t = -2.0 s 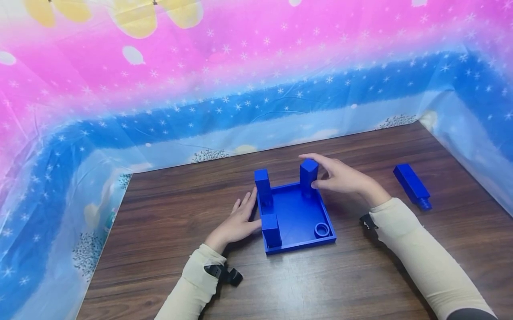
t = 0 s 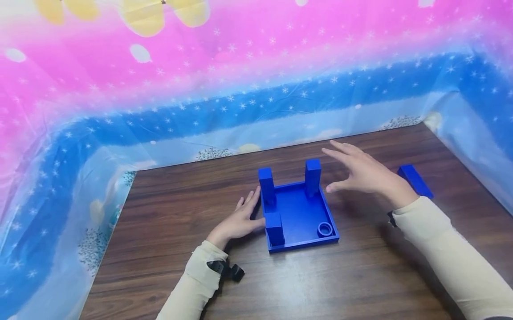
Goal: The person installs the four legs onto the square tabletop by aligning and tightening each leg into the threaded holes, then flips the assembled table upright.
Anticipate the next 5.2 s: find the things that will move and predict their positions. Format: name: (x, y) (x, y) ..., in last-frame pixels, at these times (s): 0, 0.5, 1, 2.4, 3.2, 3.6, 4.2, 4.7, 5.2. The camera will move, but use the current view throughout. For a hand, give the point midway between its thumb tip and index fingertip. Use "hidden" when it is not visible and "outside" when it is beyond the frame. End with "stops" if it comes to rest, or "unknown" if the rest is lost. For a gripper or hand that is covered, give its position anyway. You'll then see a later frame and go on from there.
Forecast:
blue square table leg: (416, 183) (416, 183) (416, 183) (403, 188) (380, 184) (360, 190) (344, 200) (333, 208) (328, 211)
right hand: (317, 169) (358, 162) (382, 167) (383, 178) (365, 179) (349, 185) (333, 194) (322, 200) (317, 204)

